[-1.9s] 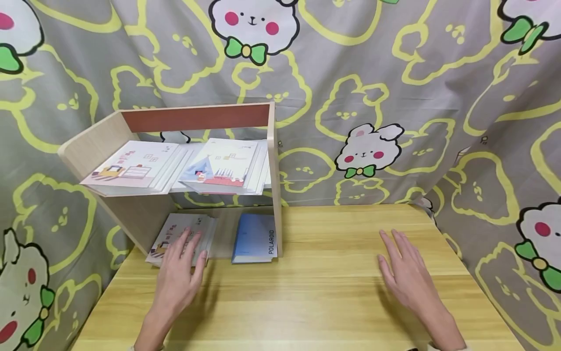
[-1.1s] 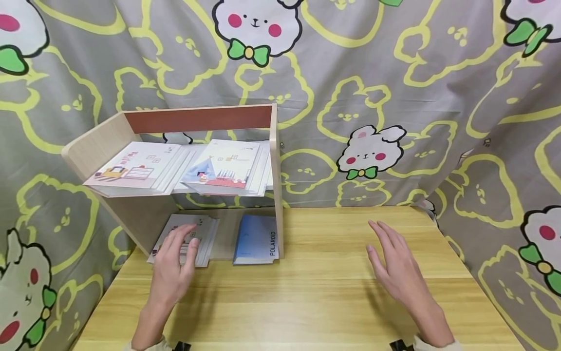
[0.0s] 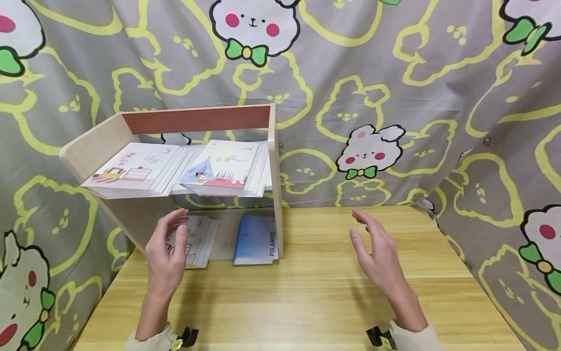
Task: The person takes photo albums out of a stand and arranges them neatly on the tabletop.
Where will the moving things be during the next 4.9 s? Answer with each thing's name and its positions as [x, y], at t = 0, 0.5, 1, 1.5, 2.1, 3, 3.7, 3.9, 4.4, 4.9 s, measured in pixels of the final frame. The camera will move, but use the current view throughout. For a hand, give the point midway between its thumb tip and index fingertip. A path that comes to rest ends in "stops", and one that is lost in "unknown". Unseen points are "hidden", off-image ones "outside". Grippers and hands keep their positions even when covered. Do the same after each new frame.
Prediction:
left hand: [182, 219] [178, 214] [176, 208] [174, 199] [175, 190] [180, 180] [183, 176] stops
right hand: [355, 222] [343, 219] [326, 216] [310, 212] [294, 207] [270, 195] [259, 187] [256, 185] stops

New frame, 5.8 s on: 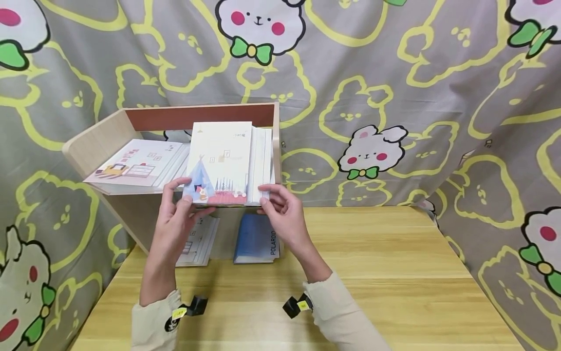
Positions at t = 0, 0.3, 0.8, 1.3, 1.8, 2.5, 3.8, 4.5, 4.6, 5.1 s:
stack of white photo albums with blue tent cover: [229, 164] [227, 166] [225, 174] [219, 176] [218, 179] [221, 179] [251, 181] [264, 184] [267, 185] [278, 184]
left hand: [187, 187] [187, 191] [187, 201] [184, 206] [182, 208] [184, 212] [214, 216] [229, 217] [232, 217] [244, 216]
right hand: [259, 195] [261, 194] [262, 199] [258, 202] [260, 205] [266, 205] [296, 211] [308, 213] [311, 213] [322, 213]

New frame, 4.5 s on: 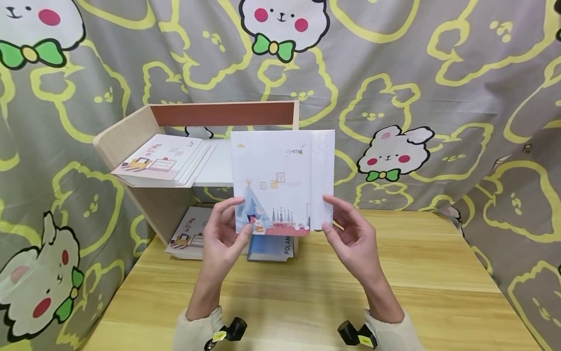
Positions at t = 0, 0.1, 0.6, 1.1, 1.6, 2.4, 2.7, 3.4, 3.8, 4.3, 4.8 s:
stack of white photo albums with blue tent cover: [282, 183] [285, 184] [296, 183] [313, 184] [329, 185] [347, 184] [354, 185] [367, 183] [377, 183] [389, 185] [398, 186]
left hand: [247, 214] [249, 214] [261, 214] [276, 214] [292, 216] [310, 214] [317, 214] [329, 211] [338, 211] [351, 212] [362, 214]
right hand: [326, 214] [329, 214] [340, 214] [356, 216] [373, 218] [392, 218] [400, 218] [412, 217] [423, 217] [435, 219] [444, 219]

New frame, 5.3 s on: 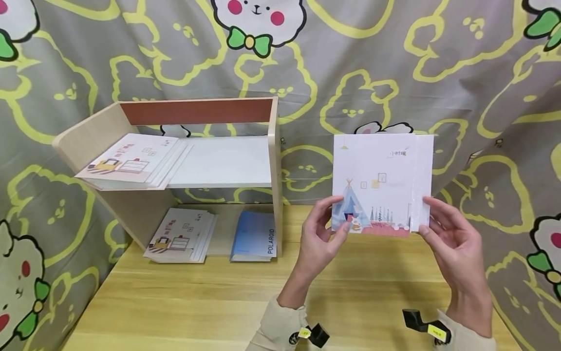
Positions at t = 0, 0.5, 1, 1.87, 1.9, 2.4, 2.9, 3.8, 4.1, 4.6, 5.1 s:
stack of white photo albums with blue tent cover: [381, 184] [383, 186] [382, 188] [383, 190] [383, 190] [381, 192] [379, 193] [376, 198] [374, 200] [374, 203] [373, 206]
left hand: [348, 214] [352, 213] [352, 214] [354, 213] [354, 213] [354, 214] [354, 216] [352, 219] [352, 220] [352, 222] [351, 225]
right hand: [428, 216] [428, 216] [425, 217] [424, 216] [424, 216] [421, 218] [418, 217] [415, 220] [413, 221] [411, 223] [408, 227]

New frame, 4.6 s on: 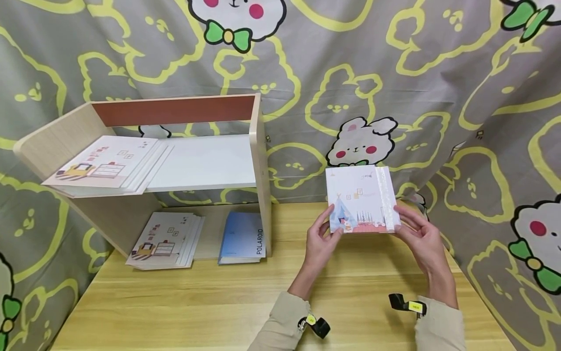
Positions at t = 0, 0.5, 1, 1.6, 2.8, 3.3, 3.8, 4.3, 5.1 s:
stack of white photo albums with blue tent cover: [361, 199] [361, 202] [357, 205] [358, 210] [356, 215] [355, 217] [354, 218] stops
left hand: [340, 219] [339, 222] [338, 223] [340, 227] [338, 231] [338, 232] stops
right hand: [398, 218] [395, 222] [393, 223] [394, 226] [391, 230] [390, 231] stops

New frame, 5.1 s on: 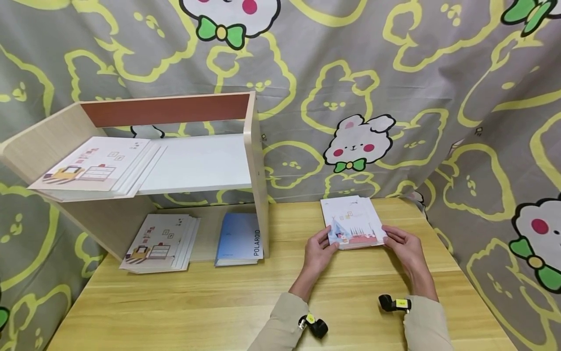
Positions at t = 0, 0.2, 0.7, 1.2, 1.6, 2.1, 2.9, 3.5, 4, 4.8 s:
left hand: [336, 236] [336, 236] [336, 237] [335, 237] [334, 236] [328, 236] [324, 226] [321, 219] [316, 213] [312, 212]
right hand: [386, 233] [387, 234] [386, 236] [387, 236] [390, 233] [386, 229] [388, 219] [386, 212] [389, 208] [380, 205]

